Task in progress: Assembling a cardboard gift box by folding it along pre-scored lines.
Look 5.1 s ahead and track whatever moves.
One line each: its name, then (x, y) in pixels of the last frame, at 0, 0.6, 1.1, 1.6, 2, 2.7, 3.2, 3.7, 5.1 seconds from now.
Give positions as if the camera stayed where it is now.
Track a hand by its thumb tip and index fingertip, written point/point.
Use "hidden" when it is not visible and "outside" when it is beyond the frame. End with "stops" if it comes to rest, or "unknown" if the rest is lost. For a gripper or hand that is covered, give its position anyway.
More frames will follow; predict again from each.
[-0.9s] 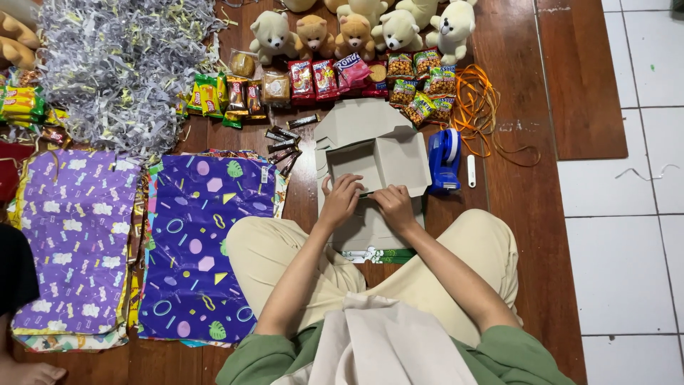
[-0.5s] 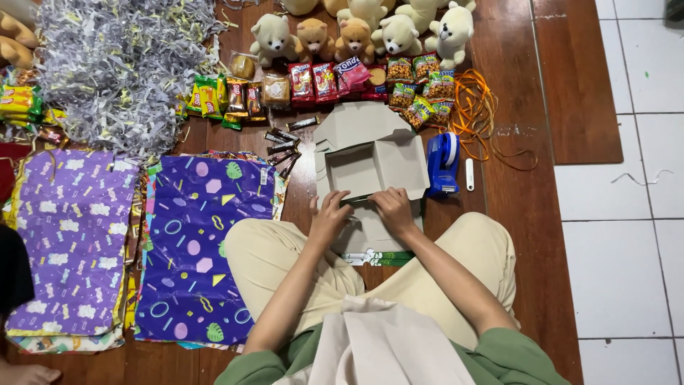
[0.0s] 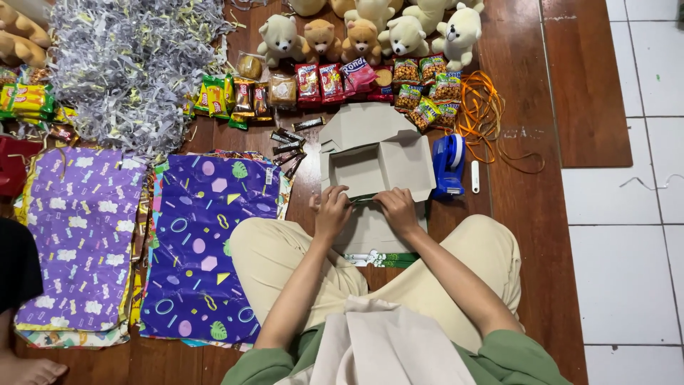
left hand: (350, 204)/(346, 203) (369, 209)/(364, 199) (361, 204)/(363, 190) (327, 185)/(326, 173) (352, 192)/(342, 173) (358, 172)/(348, 146) (334, 179)/(334, 179) (339, 190)/(336, 195) (341, 176)/(334, 180)
right hand: (374, 198)/(373, 199) (377, 197)/(375, 184) (368, 210)/(375, 204) (400, 193)/(398, 192) (392, 187)/(383, 176) (381, 171)/(389, 146) (400, 168)/(401, 174) (397, 198)/(401, 203) (400, 177)/(401, 166)

